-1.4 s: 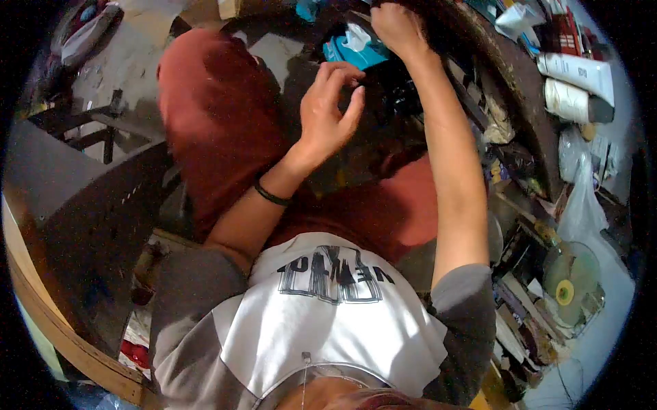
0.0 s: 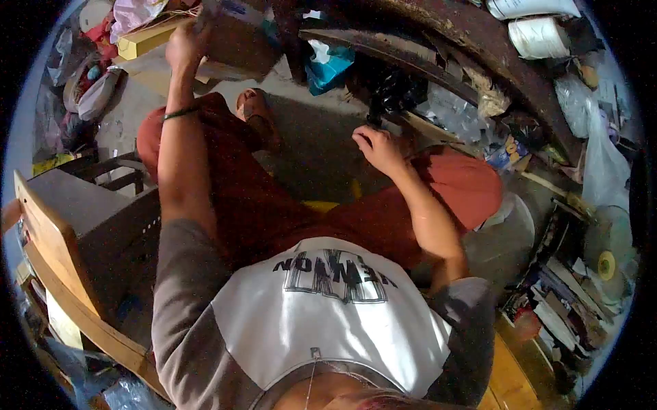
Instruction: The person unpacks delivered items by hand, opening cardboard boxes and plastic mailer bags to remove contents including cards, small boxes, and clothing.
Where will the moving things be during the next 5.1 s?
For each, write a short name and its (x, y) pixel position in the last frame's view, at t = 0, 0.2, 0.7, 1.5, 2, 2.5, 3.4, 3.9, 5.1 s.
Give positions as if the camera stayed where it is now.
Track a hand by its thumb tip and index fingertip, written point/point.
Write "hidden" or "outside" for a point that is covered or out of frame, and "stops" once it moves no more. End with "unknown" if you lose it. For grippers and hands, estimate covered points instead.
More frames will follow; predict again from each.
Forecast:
cardboard shipping box with white label: (228, 43) (221, 73) (293, 174) (341, 184) (320, 157) (314, 165) (307, 136) (325, 144) (338, 152)
small blue and white box: hidden hidden hidden (332, 161) hidden hidden hidden hidden (340, 141)
left hand: (219, 25)/(204, 29) (216, 50)/(205, 63) (364, 159)/(343, 166) (333, 203)/(329, 194) (344, 149)/(325, 156) (341, 159)/(329, 164) (350, 164)/(336, 165) (344, 157)/(334, 159) (313, 166)/(317, 151)
right hand: (355, 137)/(356, 132) (351, 139)/(353, 125) (363, 162)/(369, 143) (410, 161)/(409, 152) (386, 149)/(393, 142) (342, 154)/(345, 135) (332, 153)/(340, 135) (338, 149)/(345, 129) (343, 149)/(351, 135)

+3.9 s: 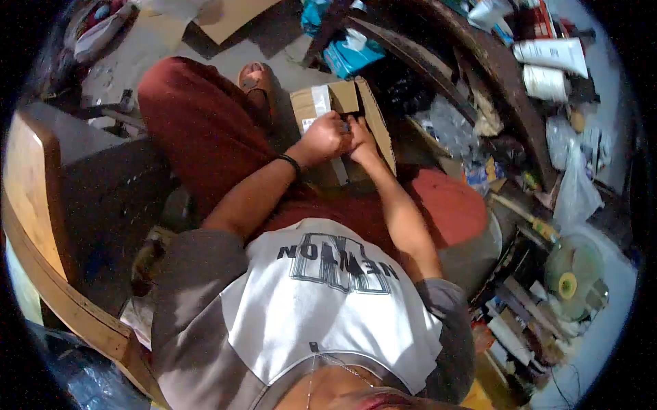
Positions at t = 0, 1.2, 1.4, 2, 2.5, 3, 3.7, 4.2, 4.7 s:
cardboard shipping box with white label: (342, 125) (348, 130) (348, 144) (346, 142) (346, 146) (351, 149) (363, 142) (356, 152) (355, 147)
small blue and white box: hidden (347, 128) (348, 129) (353, 125) (389, 130) (430, 123) (440, 129) stops
left hand: (352, 143)/(341, 142) (319, 146)/(326, 133) (322, 140)/(329, 127) (325, 139)/(323, 128) (319, 151)/(312, 137) (338, 133)/(325, 133) (356, 139)/(340, 144) (340, 120)/(328, 127) (333, 126)/(323, 132)
right hand: (339, 137)/(348, 119) (354, 135)/(362, 124) (364, 129)/(372, 120) (375, 127)/(378, 118) (430, 137)/(425, 126) (425, 124)/(448, 120) (326, 124)/(334, 115) (352, 135)/(360, 119) (362, 116)/(362, 116)

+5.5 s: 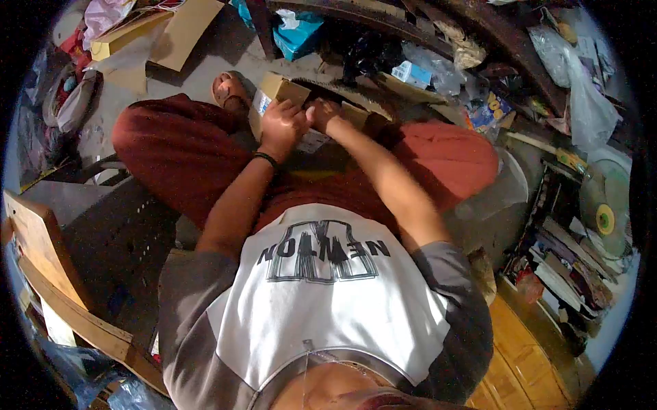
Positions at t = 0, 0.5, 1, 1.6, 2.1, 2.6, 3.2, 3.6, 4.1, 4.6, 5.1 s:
cardboard shipping box with white label: (316, 115) (317, 114) (323, 120) (324, 116) (306, 123) (307, 107) (313, 108) (324, 120) (323, 118) (325, 122) (328, 118)
small pink and white box: hidden hidden hidden (308, 105) (322, 100) (385, 60) (396, 59) stops
left hand: (310, 109)/(302, 117) (317, 115)/(307, 123) (318, 120)/(307, 129) (299, 100)/(293, 106) (278, 92)/(270, 104) (288, 91)/(278, 104) (298, 100)/(288, 113) (322, 122)/(309, 131) (320, 116)/(308, 124) (300, 97)/(290, 108) (295, 92)/(286, 105)
right hand: (307, 117)/(310, 110) (305, 125)/(303, 119) (300, 127)/(295, 116) (300, 107)/(302, 93) (326, 114)/(331, 82) (397, 65)/(396, 47) (372, 88)/(382, 91) (309, 114)/(307, 113) (300, 115)/(299, 112) (326, 122)/(332, 91) (324, 112)/(334, 85)

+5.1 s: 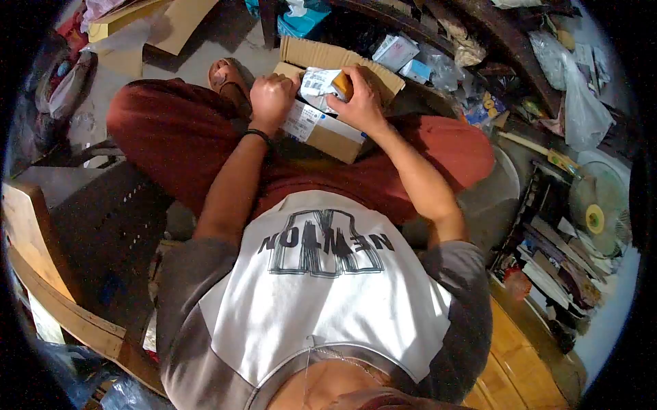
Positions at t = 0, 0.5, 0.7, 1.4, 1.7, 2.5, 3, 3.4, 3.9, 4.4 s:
cardboard shipping box with white label: (331, 106) (301, 93) (320, 102) (322, 101) (320, 104) (311, 118) stops
white soft tissue pack: (324, 87) (366, 31) (358, 8) (332, 1) (347, 46) (361, 87) (364, 84) (364, 85) (363, 84) (357, 86)
left hand: (298, 78)/(287, 91) (294, 76)/(282, 90) (296, 78)/(285, 93) (300, 79)/(290, 92) (306, 83)/(292, 93) (325, 89)/(325, 71) (330, 95)/(326, 70) (330, 103)/(326, 69) stops
right hand: (327, 99)/(339, 72) (382, 53)/(406, 36) (372, 27)/(397, 13) (366, 12)/(371, 5) (390, 60)/(388, 49) (401, 102)/(402, 78) (410, 96)/(407, 74) (406, 97)/(407, 73) (402, 97)/(406, 73) (360, 111)/(393, 72)

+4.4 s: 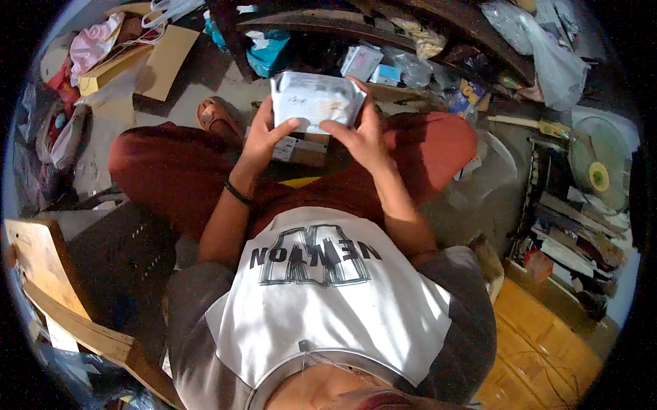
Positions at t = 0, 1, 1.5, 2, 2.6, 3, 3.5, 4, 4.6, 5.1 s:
cardboard shipping box with white label: (298, 143) (298, 143) (294, 134) (286, 139) (384, 120) (551, 166) hidden hidden hidden hidden
white soft tissue pack: (316, 101) (286, 11) hidden hidden hidden outside stops
flat brown cardboard piece: (166, 63) (166, 63) (166, 63) (166, 63) (166, 63) (166, 63) (166, 63) (166, 63) (160, 61) (130, 65)
left hand: (297, 119)/(290, 95) (226, 103)/(226, 103) (270, 123)/(242, 121) (263, 132)/(241, 125) (201, 105)/(201, 93) (252, 104)/(259, 103) (239, 96)/(244, 98) (201, 54)/(206, 64) (194, 53)/(187, 60) (148, 49)/(131, 55)
right hand: (323, 124)/(347, 80) (279, 7)/outside (295, 23)/(319, 5) (311, 120)/(310, 115) (472, 140)/(474, 123) (573, 254)/(575, 241) (535, 179)/(532, 171) (372, 74)/(368, 75) (317, 107)/(316, 104) (299, 106)/(296, 100)

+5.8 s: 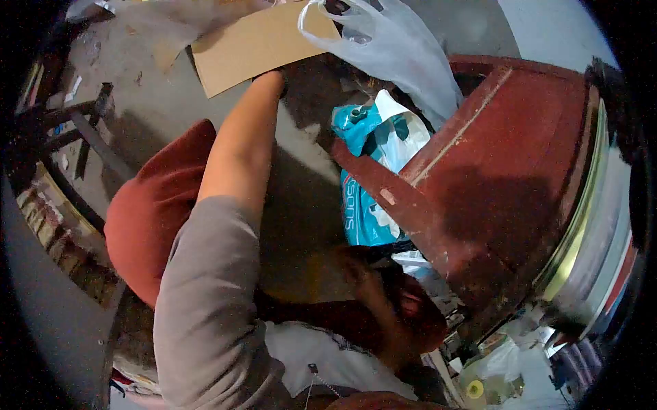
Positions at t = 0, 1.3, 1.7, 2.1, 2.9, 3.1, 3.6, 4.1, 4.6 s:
flat brown cardboard piece: (262, 46) (250, 63) stops
white plastic shopping bag: (400, 53) (376, 54) (287, 129) (305, 142) (250, 207) (255, 314) (335, 339) (333, 311) (368, 306)
clear bag with brown contents: (354, 82) hidden hidden (302, 234) (323, 213) (312, 236) (320, 261) (331, 293) (344, 330)
left hand: (300, 44)/(287, 29) (341, 46)/(347, 44) (275, 154)/(293, 149) (297, 221)/(312, 210) (312, 235)/(319, 235) (306, 231)/(313, 229) (315, 318)/(339, 291) (321, 278)/(323, 267) (342, 320)/(361, 313)
right hand: (346, 272)/(346, 259) (345, 283)/(346, 272) (343, 304)/(346, 293) (344, 332)/(384, 335) (229, 228)/(224, 212) (292, 316)/(287, 292) (380, 357)/(405, 344) (345, 330)/(354, 310) (371, 292)/(378, 266)

